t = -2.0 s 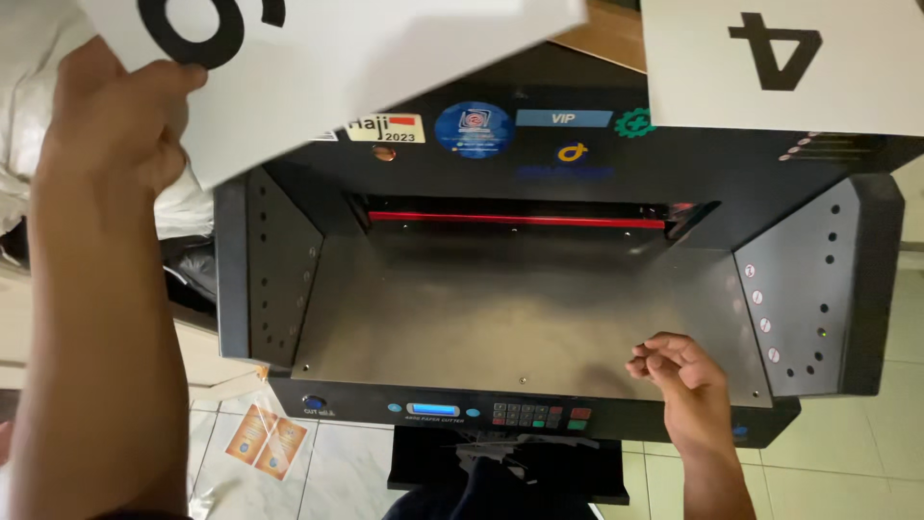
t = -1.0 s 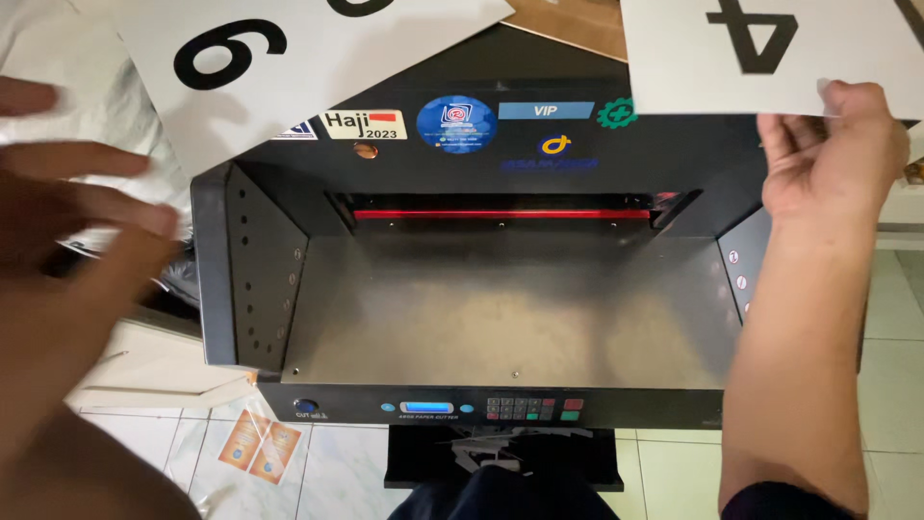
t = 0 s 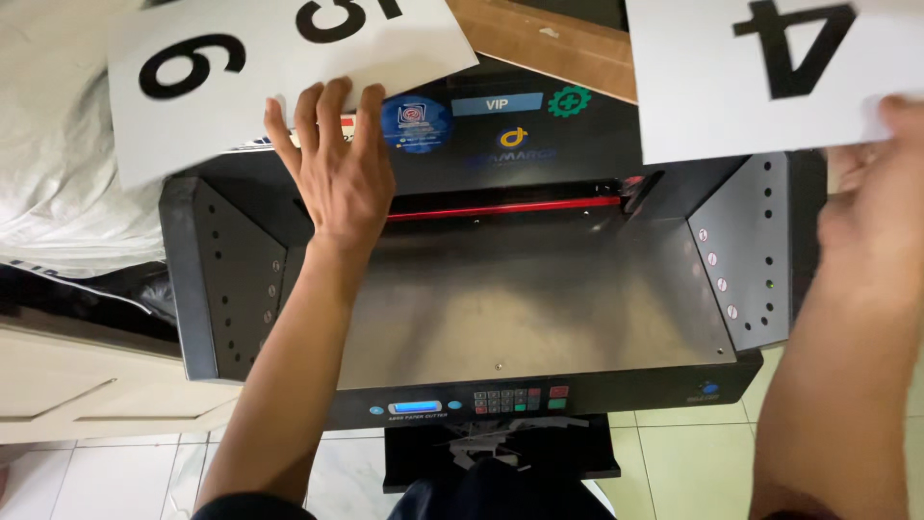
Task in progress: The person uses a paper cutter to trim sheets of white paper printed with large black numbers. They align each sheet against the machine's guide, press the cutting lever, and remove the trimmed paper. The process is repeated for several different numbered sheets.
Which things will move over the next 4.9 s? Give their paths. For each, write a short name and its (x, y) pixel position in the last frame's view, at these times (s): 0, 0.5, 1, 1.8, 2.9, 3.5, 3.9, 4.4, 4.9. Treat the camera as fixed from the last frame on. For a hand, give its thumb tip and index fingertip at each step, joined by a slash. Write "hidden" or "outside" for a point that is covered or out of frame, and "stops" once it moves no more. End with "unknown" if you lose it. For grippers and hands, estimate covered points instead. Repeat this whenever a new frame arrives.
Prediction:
white paper sheets printed 5 and 6: (274, 61) (301, 43) (268, 106) stops
white paper sheets printed 4 and 6: (780, 61) (729, 174) (660, 328) (555, 309) (530, 316) (497, 231) (498, 222) (502, 219) (502, 213)
left hand: (358, 121)/(372, 91) (404, 112)/(364, 88) (470, 302)/(492, 259) (435, 313)/(436, 311) (455, 275)/(431, 235) (460, 290)/(463, 285) (458, 251)/(461, 254) (463, 246)/(462, 245) (454, 217)/(455, 207)

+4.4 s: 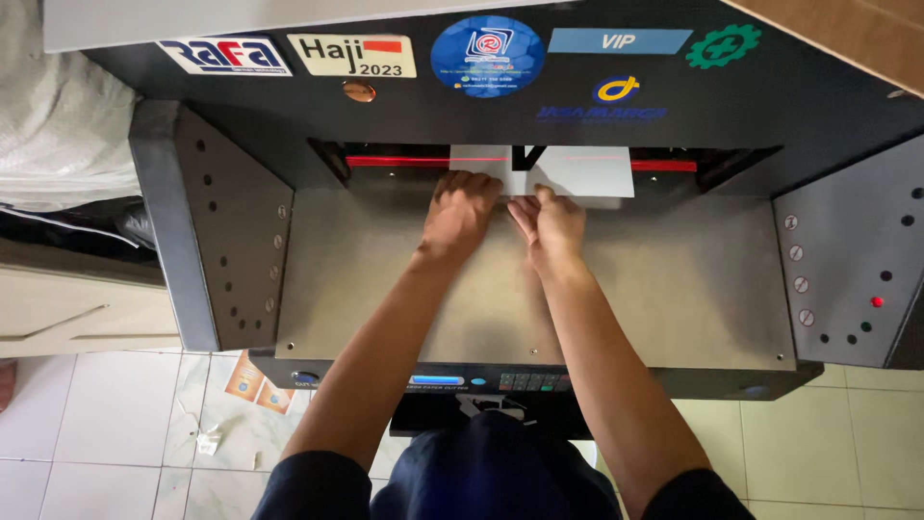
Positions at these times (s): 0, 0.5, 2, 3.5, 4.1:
white paper sheets printed 4 and 6: (543, 166) (546, 159) (543, 151) stops
left hand: (498, 199)/(498, 197) (493, 164)/(495, 152) (514, 176)/(521, 166) stops
right hand: (538, 188)/(539, 193) (574, 167)/(576, 168) (491, 387)/(505, 306) (481, 383)/(511, 297) (481, 382)/(511, 297)

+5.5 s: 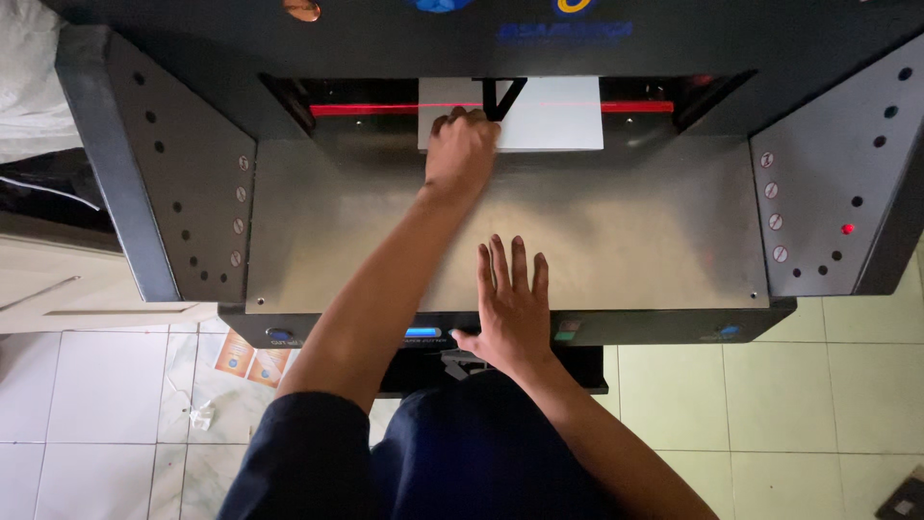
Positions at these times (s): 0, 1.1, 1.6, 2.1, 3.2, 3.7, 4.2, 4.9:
white paper sheets printed 4 and 6: (513, 107) (511, 121) (511, 126) (510, 129) stops
left hand: (483, 139)/(486, 147) (507, 183)/(502, 160) (491, 206)/(500, 167) (492, 216)/(501, 169) (491, 217)/(501, 172) (492, 225)/(502, 180) stops
right hand: (457, 336)/(482, 249) (457, 336)/(481, 250) (457, 338)/(482, 252) (456, 337)/(481, 253) (456, 336)/(480, 253) (456, 338)/(479, 252) (449, 344)/(460, 267) (369, 323)/(373, 286)

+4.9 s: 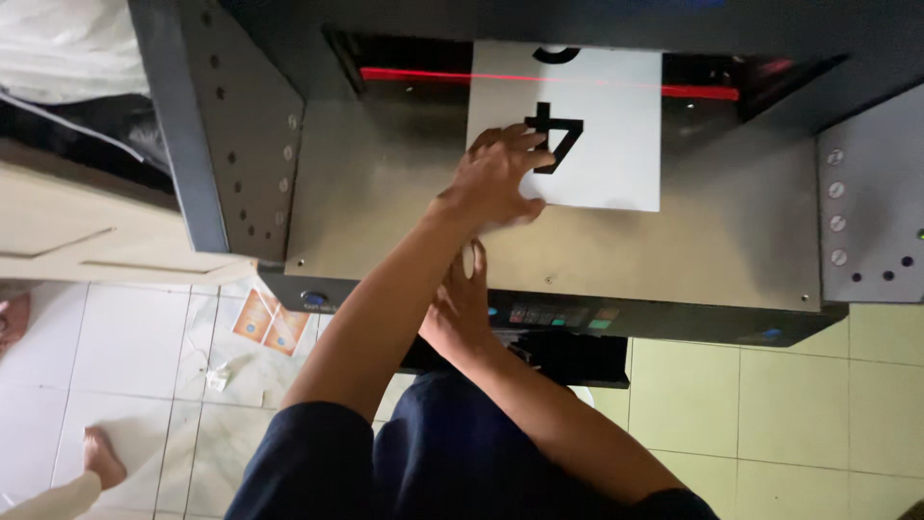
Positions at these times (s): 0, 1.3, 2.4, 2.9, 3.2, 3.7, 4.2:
right hand: (407, 292)/(414, 255) (413, 292)/(414, 260) (495, 310)/(529, 254) (495, 309)/(525, 250) stops

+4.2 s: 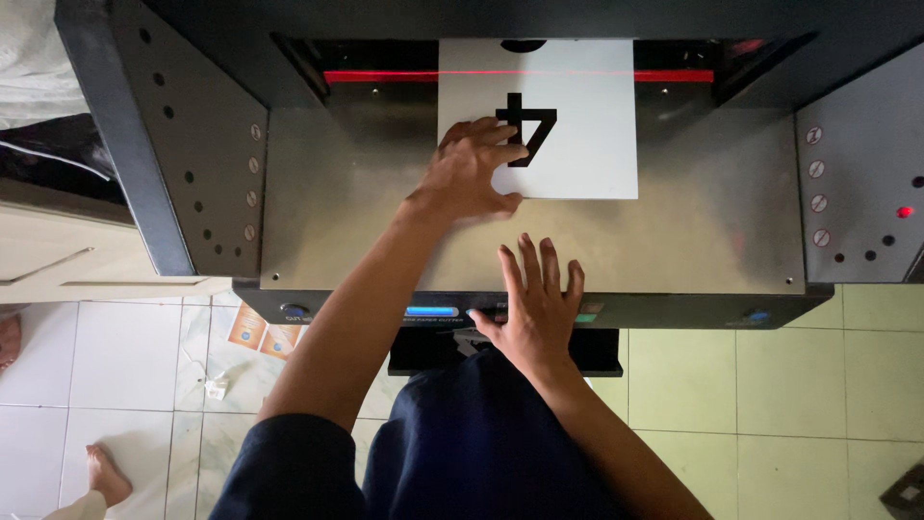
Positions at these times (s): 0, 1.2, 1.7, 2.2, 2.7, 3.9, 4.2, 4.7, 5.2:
right hand: (477, 312)/(501, 250) (478, 314)/(502, 249) (410, 317)/(413, 251) (400, 310)/(400, 253) (404, 308)/(395, 256) (478, 308)/(489, 246) stops

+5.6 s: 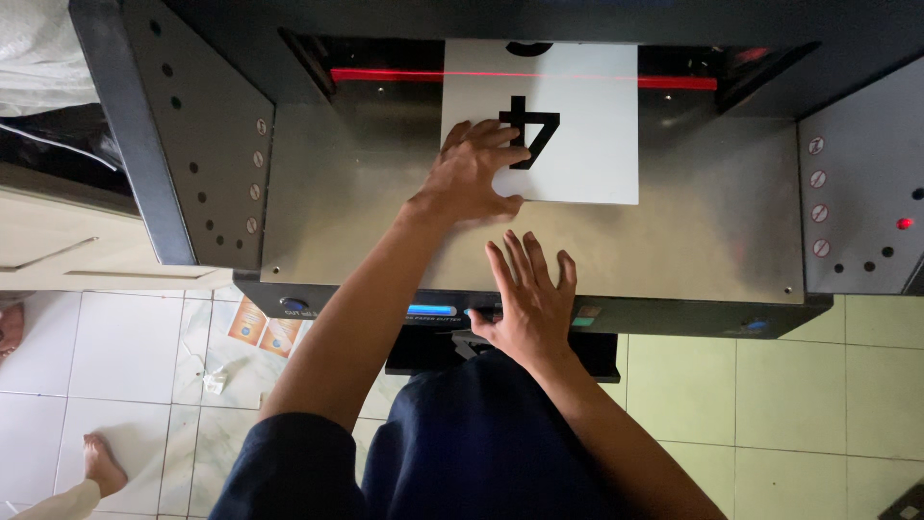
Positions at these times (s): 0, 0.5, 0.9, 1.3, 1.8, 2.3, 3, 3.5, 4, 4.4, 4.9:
left hand: (518, 203)/(531, 153) (516, 207)/(517, 135) (281, 296)/(235, 305) (289, 308)/(266, 282) (292, 310)/(263, 286) (290, 309)/(259, 286) stops
right hand: (476, 310)/(488, 245) (553, 309)/(563, 291) (760, 342)/(827, 331) (752, 330)/(771, 302) (750, 328)/(774, 308) (751, 327)/(773, 305) (752, 328)/(773, 310) (752, 328)/(774, 305) stops

